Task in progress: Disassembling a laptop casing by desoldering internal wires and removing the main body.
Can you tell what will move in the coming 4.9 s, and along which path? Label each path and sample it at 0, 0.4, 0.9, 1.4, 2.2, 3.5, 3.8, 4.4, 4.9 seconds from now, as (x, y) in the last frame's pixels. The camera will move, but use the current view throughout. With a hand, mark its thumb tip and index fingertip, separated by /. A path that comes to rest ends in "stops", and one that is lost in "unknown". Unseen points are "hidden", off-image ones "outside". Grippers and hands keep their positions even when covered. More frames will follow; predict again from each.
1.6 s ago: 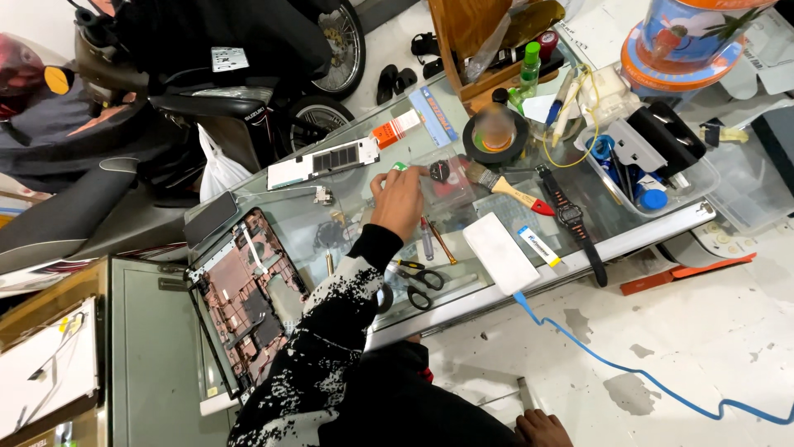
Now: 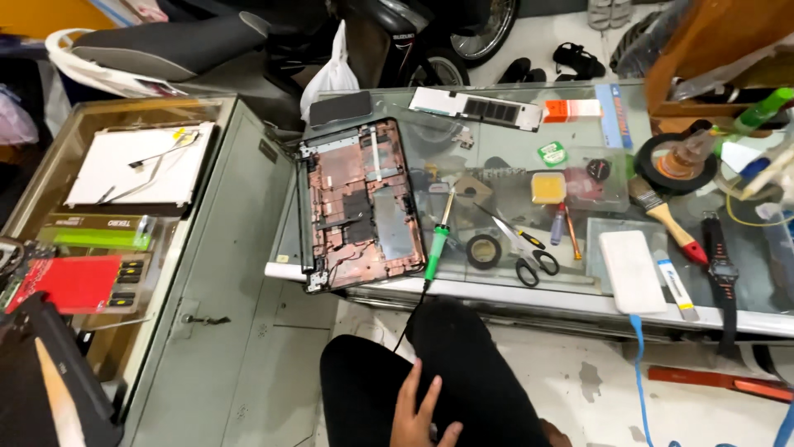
green-handled soldering iron: (438, 242) (438, 242) (429, 239) (429, 238) (443, 244) (385, 214) (345, 234) (383, 311) (392, 301)
left hand: (460, 417)/(439, 374) (420, 402)/(408, 369) (398, 386)/(392, 362) (400, 385)/(395, 361) (411, 378)/(405, 356) (383, 347)/(376, 333) (325, 316)/(310, 305) outside (314, 297)/(299, 275)

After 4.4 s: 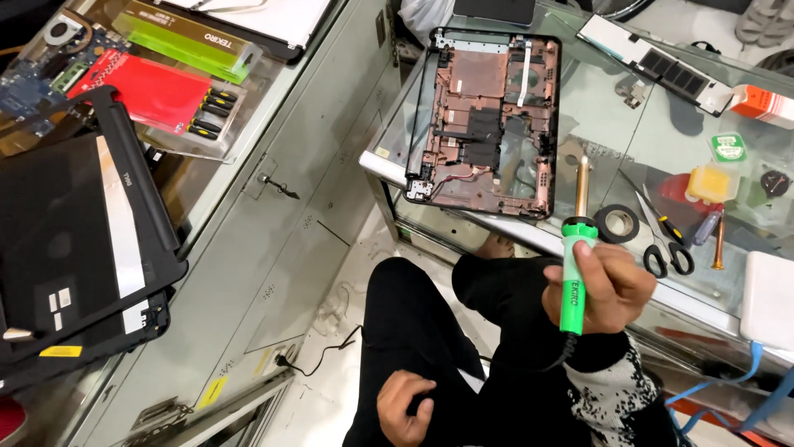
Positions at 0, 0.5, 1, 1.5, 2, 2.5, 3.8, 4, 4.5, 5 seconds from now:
green-handled soldering iron: (577, 246) (580, 238) (595, 227) (597, 225) (574, 194) (542, 173) (543, 182) (512, 153) stops
copper-lined laptop bottom casing: (485, 122) (487, 122) (491, 123) (497, 125) stops
black tweezers: (459, 138) (459, 138) (459, 138) (459, 138) (459, 138) (459, 138) hidden hidden (604, 167) (612, 169)
red and black power jack cable: (454, 178) (454, 178) (454, 178) (454, 178) (454, 178) (454, 178) (454, 178) (454, 178) (454, 178) (480, 185)
left hand: (426, 394)/(431, 383) (426, 208)/(417, 179) (438, 208)/(431, 179) (464, 216)/(445, 188) (483, 271)/(478, 248) (446, 229)/(442, 209) (547, 250)/(544, 240) (535, 265)/(527, 239) (403, 294)/(399, 279) (431, 251)/(424, 234)
right hand: (547, 256)/(580, 251) (557, 249)/(588, 251) (569, 240)/(604, 242) (572, 238)/(597, 234) (549, 211)/(562, 191) (537, 205)/(528, 172) (546, 234)/(545, 223) (591, 208)/(587, 207) (597, 175)/(615, 160) (514, 176)/(508, 171)

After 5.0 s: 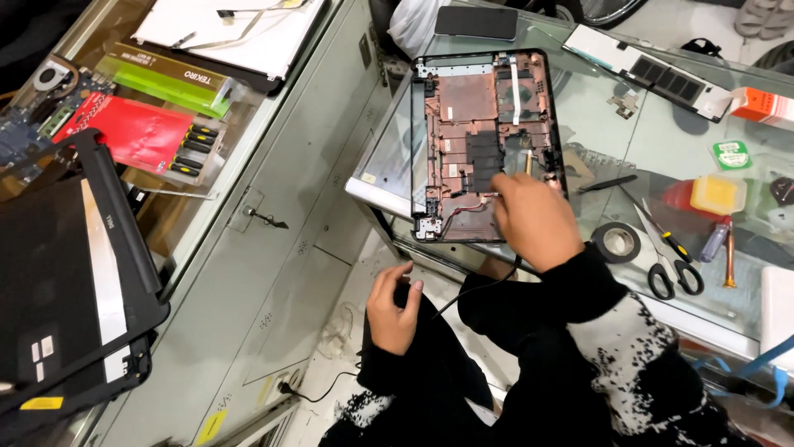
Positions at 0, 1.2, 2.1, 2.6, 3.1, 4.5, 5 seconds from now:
copper-lined laptop bottom casing: (486, 145) (482, 144) (484, 144) (485, 151) (486, 152) (497, 159) (495, 159)
red and black power jack cable: (466, 210) (463, 210) (442, 227) (443, 231) (446, 235) stops
left hand: (419, 281)/(411, 263) (433, 248)/(422, 231) (420, 237)/(425, 227) (421, 235)/(430, 229) (425, 234)/(431, 225) (424, 228)/(421, 216) (414, 231)/(410, 210)
right hand: (501, 200)/(495, 194) (481, 198)/(482, 174) (447, 234)/(443, 234) (441, 234)/(443, 238) (442, 229)/(441, 230) (447, 226)/(446, 224) (440, 226)/(436, 228)

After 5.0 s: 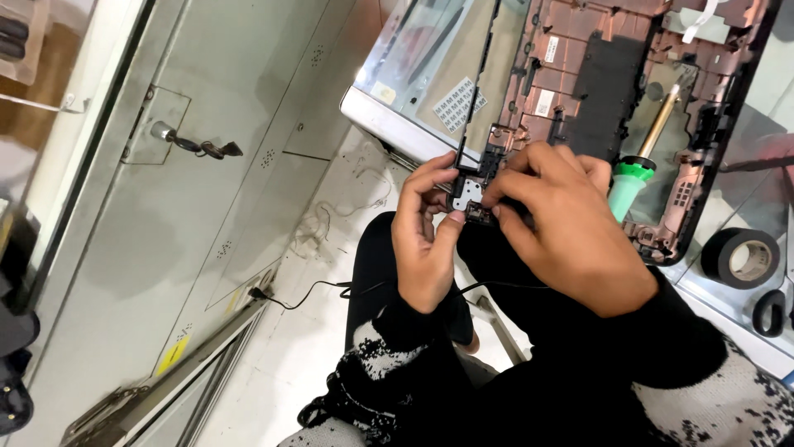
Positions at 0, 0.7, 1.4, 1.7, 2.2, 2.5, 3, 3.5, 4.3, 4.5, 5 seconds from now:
copper-lined laptop bottom casing: (610, 89) (598, 83) (585, 88) (583, 89) (589, 87) (596, 86) (600, 86) (596, 84) (572, 89) (564, 87) (561, 86)
left hand: (456, 213)/(457, 179) (455, 215)/(448, 175) (455, 215)/(455, 183) (460, 222)/(459, 193) (467, 222)/(461, 195) (470, 223)/(465, 199) (469, 223)/(463, 197) (468, 221)/(464, 197) (466, 220)/(455, 195) (460, 217)/(454, 195) (462, 215)/(455, 195)
right hand: (499, 207)/(489, 206) (478, 204)/(489, 214) (493, 210)/(479, 201) (483, 225)/(479, 209) (489, 222)/(480, 213) (489, 226)/(487, 215) (492, 223)/(487, 212) (499, 212)/(497, 211) (491, 218)/(494, 213) (490, 217)/(489, 212) (483, 209)/(495, 209)

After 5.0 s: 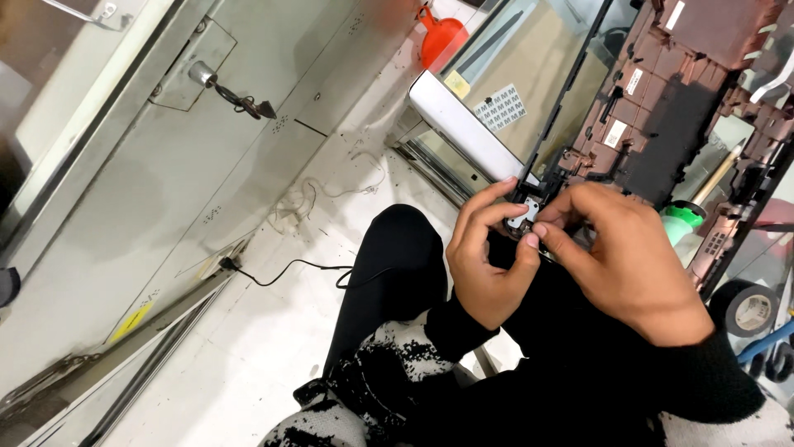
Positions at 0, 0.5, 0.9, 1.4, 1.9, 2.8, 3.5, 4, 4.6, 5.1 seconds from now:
copper-lined laptop bottom casing: (677, 124) (683, 128) (683, 132) (682, 136) (680, 138) stops
red and black power jack cable: (532, 230) (543, 235) (537, 232) (561, 229) (563, 216) (547, 215) (565, 219) (560, 216) stops
left hand: (528, 231)/(525, 209) (528, 227)/(530, 214) (534, 225)/(533, 215) (536, 221)/(537, 207) (544, 229)/(537, 207) (539, 237)/(547, 223) (549, 242)/(550, 228) (551, 243)/(554, 228) (544, 241)/(554, 231) (552, 250)/(558, 238)
right hand: (540, 227)/(551, 229) (559, 241)/(551, 233) (562, 232)/(549, 231) (559, 233)/(568, 215) (558, 227)/(570, 214) (571, 216)/(576, 213) (571, 224)/(581, 217) (571, 221)/(581, 211) (576, 211)/(585, 209) (582, 213)/(589, 208)

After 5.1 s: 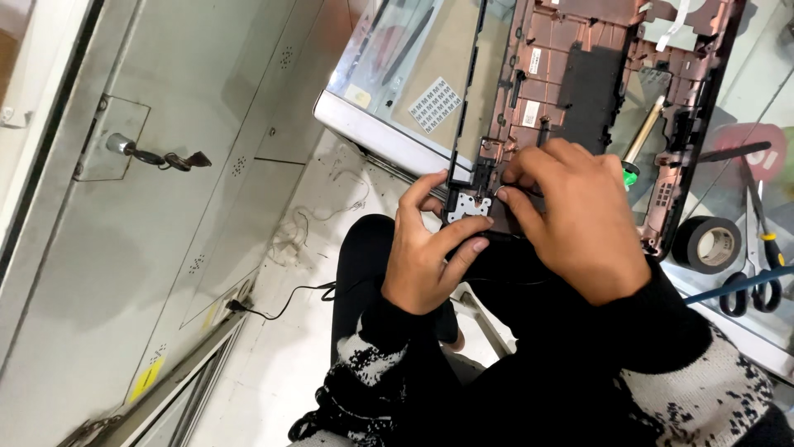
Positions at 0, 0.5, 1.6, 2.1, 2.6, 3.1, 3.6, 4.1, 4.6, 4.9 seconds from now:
green-handled soldering iron: (629, 174) (629, 174) (629, 174) (629, 174) (629, 174) (629, 174) (616, 186) (635, 213) (628, 245) hidden
copper-lined laptop bottom casing: (592, 102) (590, 108) (600, 85) stops
red and black power jack cable: (499, 191) (523, 188) stops
left hand: (482, 235)/(487, 221) (485, 235)/(490, 223) (427, 332)/(396, 296) (417, 330)/(394, 298) (414, 296)/(392, 261) (399, 266)/(382, 241) (400, 276)/(384, 251) (399, 281)/(384, 254) (396, 308)/(384, 286) (464, 376)/(457, 344)
right hand: (507, 192)/(512, 185) (560, 168)/(556, 153) (685, 308)/(675, 295) (604, 435)/(596, 425) outside/(557, 439) (653, 339)/(652, 325) (606, 215)/(648, 196) (634, 261)/(685, 231) (628, 292)/(688, 306) unknown

